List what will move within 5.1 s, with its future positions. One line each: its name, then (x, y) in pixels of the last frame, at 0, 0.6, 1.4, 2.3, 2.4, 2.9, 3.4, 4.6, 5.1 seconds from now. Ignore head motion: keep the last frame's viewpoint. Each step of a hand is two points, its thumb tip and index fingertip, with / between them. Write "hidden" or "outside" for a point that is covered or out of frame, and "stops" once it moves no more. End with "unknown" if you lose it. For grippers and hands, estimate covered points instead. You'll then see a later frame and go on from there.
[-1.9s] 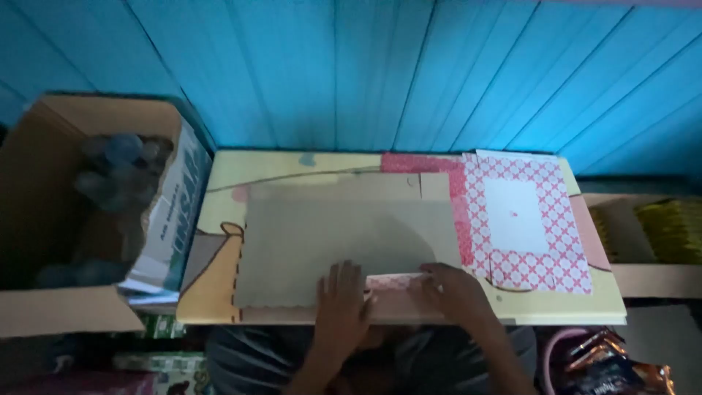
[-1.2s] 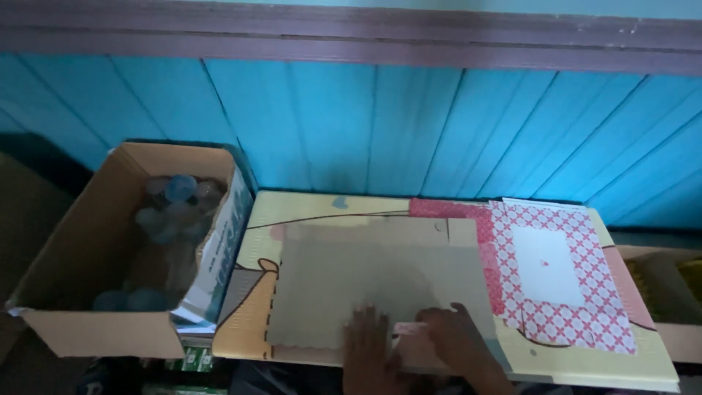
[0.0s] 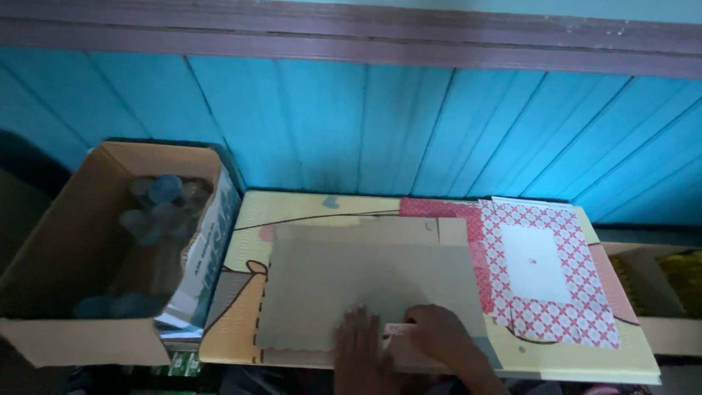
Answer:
right hand: (405, 329)/(412, 330) (444, 329)/(443, 316) (455, 343)/(461, 326) (492, 329)/(488, 322) (494, 330)/(493, 325) (490, 333)/(495, 329) (489, 368)/(490, 324) (433, 335)/(428, 327) (433, 333)/(426, 318)

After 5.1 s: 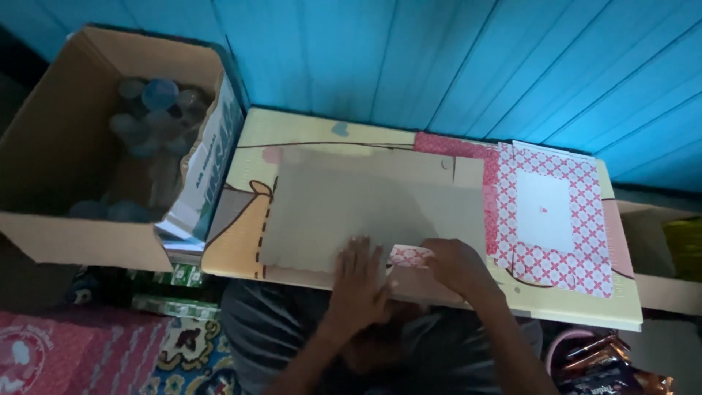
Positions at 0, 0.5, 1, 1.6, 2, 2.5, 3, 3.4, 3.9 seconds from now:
flat grey cardboard box blank with pink printed side: (378, 213) (389, 218) stops
left hand: (393, 283)/(378, 247) (372, 294)/(372, 273) (368, 288)/(371, 272) (373, 277)/(373, 277) (374, 273)/(374, 270) (376, 280)/(370, 247) (383, 287)/(366, 241) (381, 294)/(362, 239) (377, 302)/(362, 239)
right hand: (431, 262)/(426, 248) (446, 301)/(452, 290) (405, 331)/(404, 323) (438, 283)/(442, 274) (427, 284)/(425, 273) (402, 271)/(400, 268) (386, 268)/(390, 270) (373, 281)/(395, 273) (380, 265)/(383, 261)

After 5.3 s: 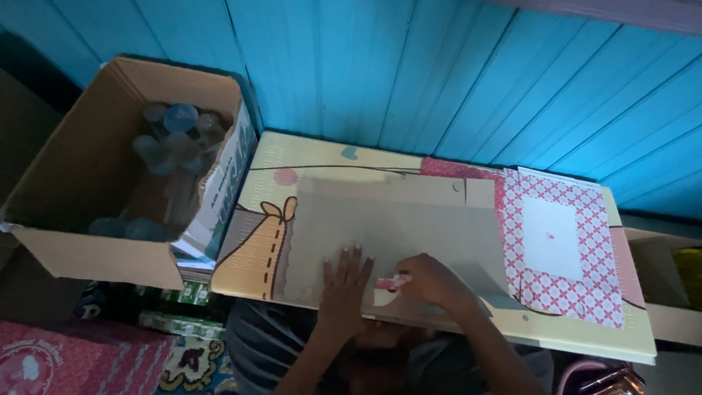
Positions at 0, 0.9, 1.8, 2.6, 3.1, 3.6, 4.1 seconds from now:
left hand: (376, 317)/(369, 257) (379, 316)/(370, 260) (389, 332)/(371, 262) (394, 280)/(396, 273) (393, 281)/(394, 276) (383, 282)/(384, 277) (382, 279)/(385, 271)
right hand: (403, 290)/(403, 281) (390, 293)/(397, 288) (380, 283)/(386, 278) (437, 331)/(433, 302) (439, 333)/(432, 304) (440, 332)/(433, 302) (442, 292)/(440, 285)

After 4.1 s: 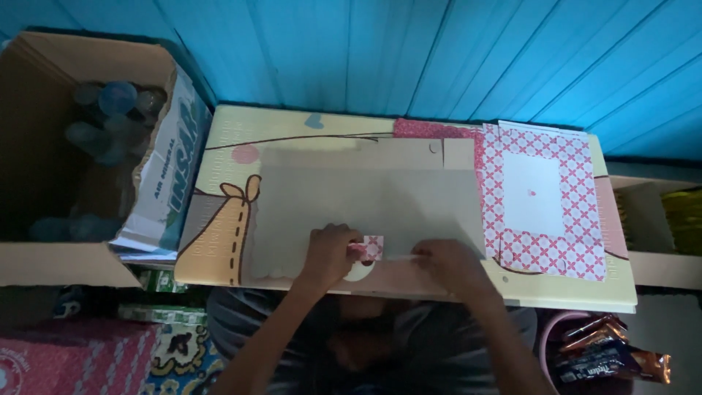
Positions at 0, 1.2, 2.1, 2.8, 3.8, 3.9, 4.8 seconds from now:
flat grey cardboard box blank with pink printed side: (369, 210) (372, 199) (368, 199) (368, 207) (387, 211) (391, 211) (394, 211)
left hand: (357, 253)/(360, 244) (393, 247)/(386, 222) (387, 250)/(381, 230) (360, 268)/(365, 257) (324, 295)/(328, 278) (330, 295)/(333, 276) (319, 289)/(321, 284)
right hand: (419, 260)/(418, 252) (453, 242)/(464, 228) (445, 242)/(456, 231) (460, 266)/(464, 258) (425, 269)/(423, 260) (429, 270)/(427, 265) (369, 286)/(366, 274)

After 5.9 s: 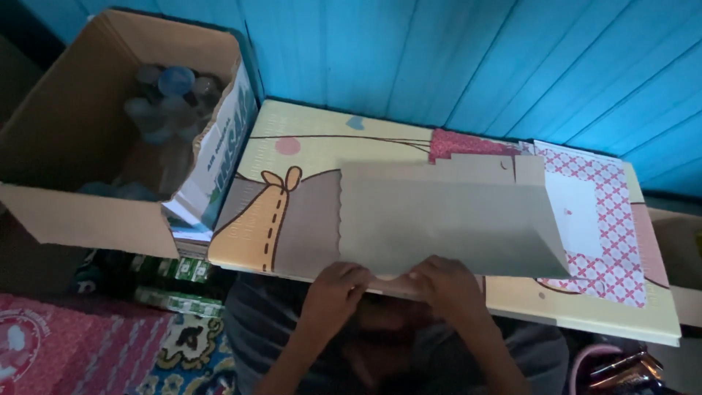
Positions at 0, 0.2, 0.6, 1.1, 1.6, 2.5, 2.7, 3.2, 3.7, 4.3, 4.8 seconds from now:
left hand: (361, 287)/(366, 278) (362, 287)/(368, 280) (363, 283)/(366, 279) (366, 271)/(368, 276) (376, 271)/(374, 277) (380, 261)/(380, 272) (384, 265)/(382, 269) (381, 269)/(379, 267) (377, 265)/(376, 266) (377, 267)/(378, 265) (484, 360)/(488, 335)
right hand: (419, 280)/(416, 273) (415, 279)/(417, 276) (421, 291)/(416, 286) (408, 283)/(411, 281) (398, 277)/(402, 276) (403, 276)/(403, 272) (411, 269)/(410, 269) (421, 270)/(416, 272) (404, 267)/(403, 264) (398, 275)/(397, 271) (416, 279)/(416, 274)

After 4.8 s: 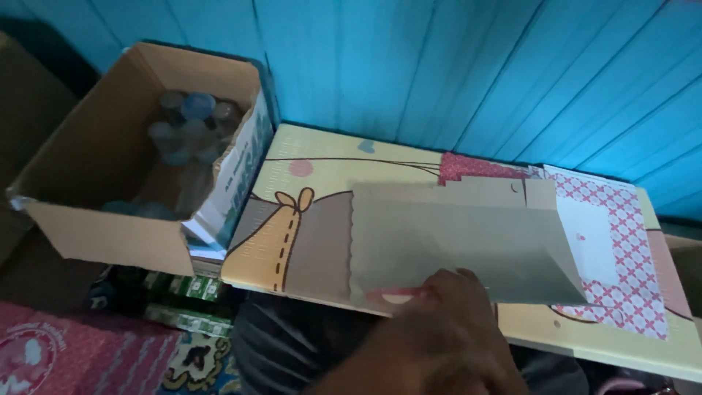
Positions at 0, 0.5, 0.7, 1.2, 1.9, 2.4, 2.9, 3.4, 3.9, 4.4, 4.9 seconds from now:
flat grey cardboard box blank with pink printed side: (460, 240) (458, 237) (456, 238) (454, 235) (461, 237) (461, 238) (462, 248) (465, 252) (470, 252) (463, 243) (465, 236)
left hand: (493, 378)/(497, 353) outside/(441, 372) (418, 367)/(428, 342) (379, 298)/(385, 286) (378, 293)/(384, 287) (381, 294)/(381, 289) (385, 295)/(382, 293) (387, 296)/(385, 295) (385, 297)/(388, 290) (379, 292)/(384, 291) (390, 296)/(398, 288)
right hand: (427, 300)/(427, 295) (430, 293)/(426, 288) (424, 295)/(427, 293) (426, 293)/(426, 288) (434, 294)/(432, 290) (436, 299)/(430, 291) (410, 305)/(410, 296) (407, 310)/(412, 294) (438, 303)/(441, 298) (434, 301)/(436, 296) (438, 297)/(442, 292)

